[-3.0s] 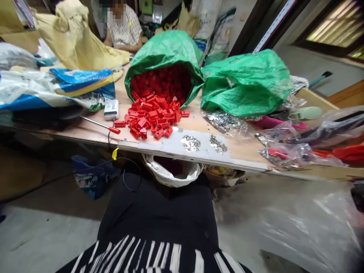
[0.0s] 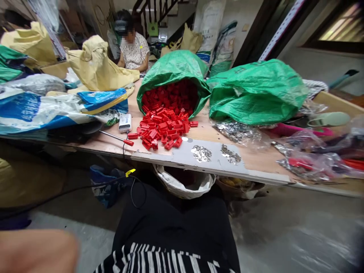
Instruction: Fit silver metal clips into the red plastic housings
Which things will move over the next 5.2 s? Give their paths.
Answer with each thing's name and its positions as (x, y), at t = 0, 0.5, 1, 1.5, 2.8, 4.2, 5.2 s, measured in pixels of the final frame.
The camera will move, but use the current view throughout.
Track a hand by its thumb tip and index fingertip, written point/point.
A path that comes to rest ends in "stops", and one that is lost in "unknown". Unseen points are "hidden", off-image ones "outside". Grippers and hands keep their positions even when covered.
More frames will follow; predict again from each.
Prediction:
red plastic housing: hidden hidden (155, 143) (173, 164) (183, 173) (184, 178) (188, 176)

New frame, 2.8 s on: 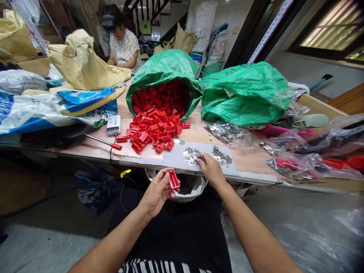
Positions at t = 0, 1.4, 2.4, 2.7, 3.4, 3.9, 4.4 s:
red plastic housing: (173, 180) (175, 184) (178, 183) (178, 185) (180, 187) (180, 191) (178, 192)
small yellow-handled screwdriver: hidden hidden hidden (191, 186) (203, 185) (196, 191) (194, 190)
left hand: (170, 173)/(174, 170) (175, 182)/(178, 178) (183, 190)/(181, 176) (182, 193)/(181, 179) (183, 194)/(182, 181) (184, 196)/(184, 186) (182, 200)/(181, 186)
right hand: (199, 159)/(198, 159) (227, 165)/(226, 164) (189, 182)/(186, 182) (187, 183)/(183, 183) (190, 183)/(191, 183) (185, 188)/(190, 188) (186, 193)/(185, 187)

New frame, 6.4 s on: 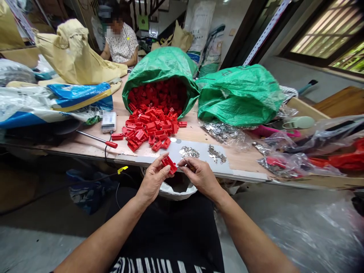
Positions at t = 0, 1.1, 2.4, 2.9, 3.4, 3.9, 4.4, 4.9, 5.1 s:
red plastic housing: (169, 165) (167, 158) (168, 157) (165, 163) (169, 176) (171, 177) (172, 178) (168, 179) (169, 180)
small yellow-handled screwdriver: (185, 166) (184, 163) (175, 162) (181, 172) (183, 178) (184, 180) (184, 181) (186, 182) (187, 183)
left hand: (170, 166)/(168, 153) (172, 163)/(170, 152) (171, 162)/(172, 154) (170, 163)/(168, 159) (165, 168)/(170, 169) (168, 169)/(171, 171) (170, 174)/(166, 179) (173, 185)/(169, 169) (174, 184)/(174, 172)
right hand: (181, 167)/(179, 167) (182, 165)/(178, 159) (175, 162)/(172, 163) (181, 174)/(177, 166) (177, 181)/(172, 171) (183, 172)/(175, 173) (173, 182)/(173, 174) (177, 185)/(177, 176) (177, 184)/(177, 177)

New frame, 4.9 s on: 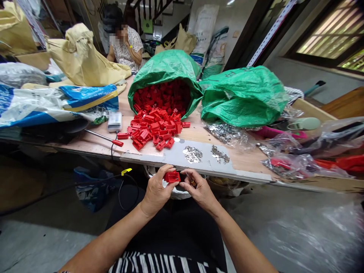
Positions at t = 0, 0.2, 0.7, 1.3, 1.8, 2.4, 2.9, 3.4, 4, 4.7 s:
red plastic housing: (161, 145) (161, 145) (161, 145) (159, 143) (160, 148) (169, 169) (174, 172) (177, 174) (176, 179) (181, 186)
small yellow-handled screwdriver: (190, 180) (191, 181) (189, 166) hidden hidden hidden hidden (207, 167) (189, 178) (194, 184)
left hand: (177, 183)/(174, 167) (178, 181)/(178, 170) (178, 184)/(181, 179) (167, 173)/(168, 170) (153, 157)/(155, 156) (170, 167)/(169, 161) (173, 170)/(172, 164) (182, 178)/(176, 169) (180, 184)/(178, 173) (182, 191)/(184, 180)
right hand: (181, 183)/(181, 174) (181, 182)/(181, 175) (181, 166)/(180, 162) (159, 147)/(159, 140) (162, 155)/(161, 150) (222, 159)/(220, 157) (227, 161)/(225, 160) (204, 169)/(202, 168) (185, 178)/(183, 181) (184, 185)/(190, 184)

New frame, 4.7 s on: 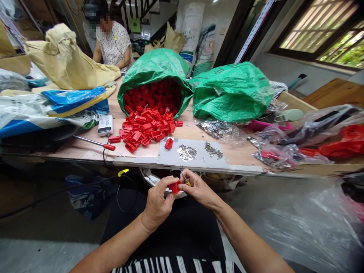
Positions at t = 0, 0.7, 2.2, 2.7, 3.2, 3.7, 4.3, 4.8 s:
red plastic housing: (175, 186) (177, 188) (169, 169) (171, 171) (173, 171) (168, 163) (165, 157) (166, 157)
small yellow-handled screwdriver: (188, 182) (188, 187) (184, 170) (185, 168) (185, 169) (183, 163) (174, 162) (173, 162)
left hand: (176, 191)/(177, 180) (179, 193)/(175, 182) (169, 172)/(167, 159) (170, 172)/(169, 159) (173, 173)/(171, 161) (173, 169)/(168, 159) (169, 162)/(170, 150) (169, 162)/(170, 153)
right hand: (178, 185)/(184, 182) (184, 190)/(185, 187) (174, 172)/(177, 169) (178, 169)/(180, 171) (178, 172)/(181, 171) (177, 163)/(175, 159) (175, 163)/(172, 162) (175, 163)/(172, 163)

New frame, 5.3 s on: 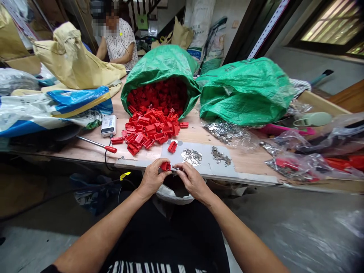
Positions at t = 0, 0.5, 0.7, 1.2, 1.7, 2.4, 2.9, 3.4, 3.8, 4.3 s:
red plastic housing: (166, 166) (169, 182) (169, 186) (170, 186) hidden hidden hidden hidden hidden hidden
red plastic housing: (172, 147) (172, 147) (172, 147) (172, 147) (172, 146) (172, 185) (171, 179) (171, 182) (173, 188) (173, 187)
small yellow-handled screwdriver: (177, 170) hidden hidden hidden hidden hidden hidden (195, 185) (188, 189) (192, 187)
left hand: (170, 171)/(170, 163) (166, 175)/(167, 176) (166, 177)/(170, 177) (171, 180)/(169, 181) (171, 182)/(173, 178) (174, 184)/(172, 177) (176, 185)/(169, 174) (176, 189)/(173, 176) (178, 195)/(175, 181) (177, 193)/(174, 180)
right hand: (178, 171)/(174, 168) (179, 190)/(172, 173) (180, 192)/(172, 179) (181, 174)/(176, 170) (170, 160)/(167, 152) (217, 166)/(217, 166) (224, 166)/(224, 166) (187, 186)/(185, 184) (182, 190)/(178, 190) (185, 187)/(182, 185)

